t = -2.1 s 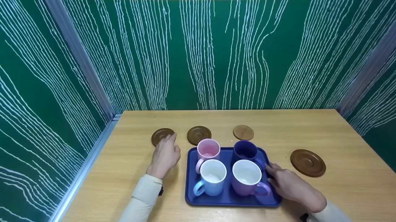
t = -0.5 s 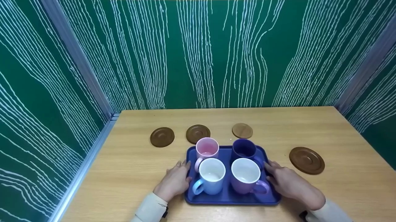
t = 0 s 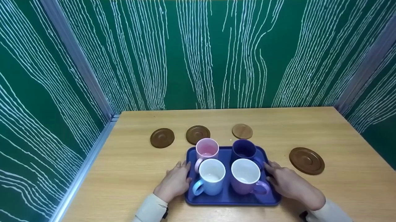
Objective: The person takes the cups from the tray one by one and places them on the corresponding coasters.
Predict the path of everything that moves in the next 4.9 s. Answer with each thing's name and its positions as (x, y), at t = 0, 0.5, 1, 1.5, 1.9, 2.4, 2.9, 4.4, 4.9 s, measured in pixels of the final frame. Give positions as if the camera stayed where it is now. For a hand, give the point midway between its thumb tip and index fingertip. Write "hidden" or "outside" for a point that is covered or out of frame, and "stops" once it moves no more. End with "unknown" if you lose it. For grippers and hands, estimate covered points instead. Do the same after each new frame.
dark brown round coaster: (307, 161) (307, 161) (307, 161) (307, 161) (307, 161) (307, 161) (307, 161) (299, 154) (293, 147)
right hand: (272, 169) (272, 169) (280, 162) (301, 149) (306, 151) (303, 157) (303, 157) (296, 151) (290, 144)

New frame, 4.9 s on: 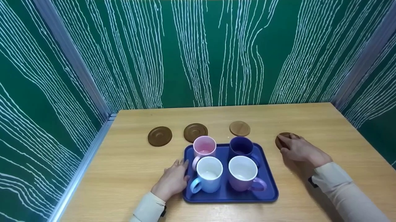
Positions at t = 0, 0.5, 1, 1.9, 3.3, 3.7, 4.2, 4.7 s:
dark brown round coaster: (290, 144) (286, 138) (282, 133) (279, 129) stops
right hand: (287, 140) (283, 135) (280, 130) (277, 127) (287, 119) (287, 122) (285, 134) (276, 151)

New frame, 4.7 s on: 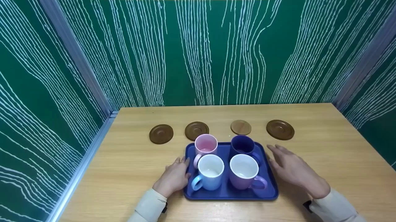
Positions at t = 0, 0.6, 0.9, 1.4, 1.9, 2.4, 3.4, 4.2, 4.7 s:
right hand: (276, 151) (271, 160) (270, 164) stops

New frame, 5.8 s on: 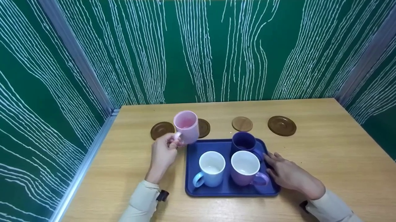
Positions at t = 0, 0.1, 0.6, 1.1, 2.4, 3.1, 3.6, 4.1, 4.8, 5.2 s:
pink mug: (187, 128) (181, 122) (158, 111) (155, 116) (159, 123) stops
left hand: (187, 140) (183, 136) (163, 124) (162, 127) (166, 133) (166, 133) (166, 133) (166, 133) (158, 121) (176, 120)

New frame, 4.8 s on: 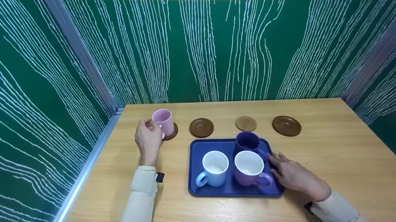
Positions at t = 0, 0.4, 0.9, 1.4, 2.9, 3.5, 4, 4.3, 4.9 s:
light blue mug: (215, 168) (215, 168) (215, 168) (215, 168) (215, 168) (216, 168) (215, 167) (214, 157) (212, 128)
left hand: (161, 120) (180, 119) (194, 138) (199, 157) (213, 179) (213, 180) (213, 177) (212, 168) (214, 141)

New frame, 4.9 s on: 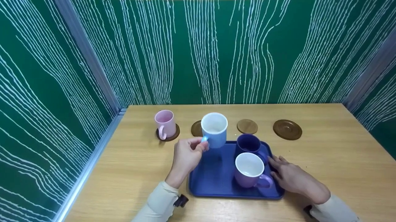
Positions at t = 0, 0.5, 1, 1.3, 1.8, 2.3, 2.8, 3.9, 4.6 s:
light blue mug: (214, 130) (210, 108) (205, 104) (202, 105) (201, 109) (202, 115) (202, 117) stops
left hand: (216, 142) (214, 122) (212, 116) (211, 116) (211, 120) (212, 124) (212, 125) (213, 127) (214, 128)

